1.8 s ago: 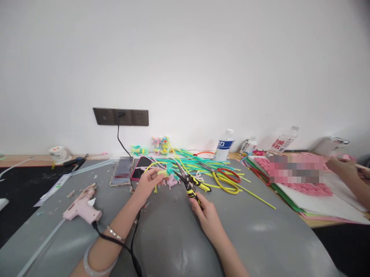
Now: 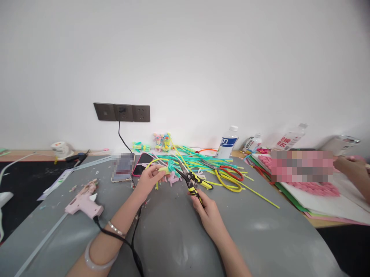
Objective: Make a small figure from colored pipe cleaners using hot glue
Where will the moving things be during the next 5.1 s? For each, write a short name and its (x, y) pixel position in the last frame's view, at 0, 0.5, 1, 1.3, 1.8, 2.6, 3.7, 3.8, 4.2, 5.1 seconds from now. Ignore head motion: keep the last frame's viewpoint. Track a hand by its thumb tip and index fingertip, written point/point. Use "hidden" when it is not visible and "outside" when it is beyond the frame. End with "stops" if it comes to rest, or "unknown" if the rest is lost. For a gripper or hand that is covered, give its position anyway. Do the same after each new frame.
black and yellow snips: (191, 181) (192, 180) (191, 180) (192, 180) (192, 180) (192, 180) (191, 181) (191, 181) (191, 181) (200, 179)

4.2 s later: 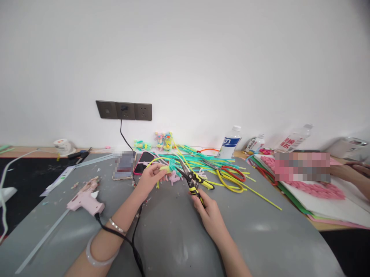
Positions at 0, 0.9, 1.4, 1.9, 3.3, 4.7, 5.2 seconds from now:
black and yellow snips: (193, 180) (201, 179) (211, 172) (197, 176) (205, 177) stops
yellow and teal pipe cleaner figure: (169, 167) (169, 166) (168, 168) (166, 167) (163, 165) stops
pink hot glue gun: (86, 201) (86, 201) (86, 201) (86, 201) (89, 181) (92, 197) (92, 197)
short pink pipe cleaner: hidden hidden hidden hidden (175, 177) (171, 176) (171, 170)
left hand: (168, 170)/(168, 171) (167, 169)/(166, 169) (169, 170)/(164, 170) (169, 170)/(161, 170) (164, 165)/(165, 168) (163, 165)/(162, 164) (162, 165)/(157, 168)
right hand: (193, 196)/(190, 196) (200, 193)/(194, 193) (209, 181)/(208, 185) (197, 171)/(194, 175) (88, 192)/(90, 179) (173, 181)/(172, 181) (176, 168)/(174, 168)

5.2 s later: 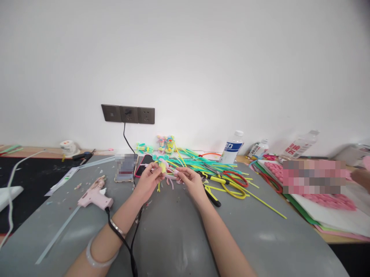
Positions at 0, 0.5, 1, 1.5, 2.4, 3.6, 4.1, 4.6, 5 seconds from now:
yellow and teal pipe cleaner figure: (163, 167) (166, 169) (170, 170) (172, 170) (180, 173) (178, 175) stops
short pink pipe cleaner: (172, 174) (171, 173) (174, 173) (175, 171) (184, 172) (182, 173) stops
left hand: (163, 169)/(158, 171) (167, 172)/(164, 173) (171, 175)/(170, 176) (170, 175)/(171, 176) (170, 174)/(171, 175) (170, 174)/(169, 173) (171, 176)/(168, 177) (171, 177)/(166, 178) (169, 176)/(161, 174)

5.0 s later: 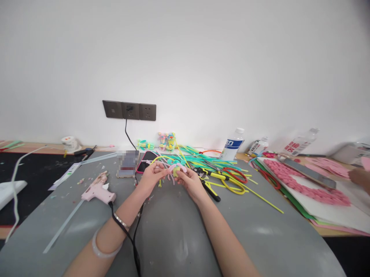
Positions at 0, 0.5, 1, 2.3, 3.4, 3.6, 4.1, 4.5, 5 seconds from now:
left hand: (171, 171)/(163, 170) (170, 170)/(161, 168) (170, 170)/(160, 169) (172, 169)/(171, 178) stops

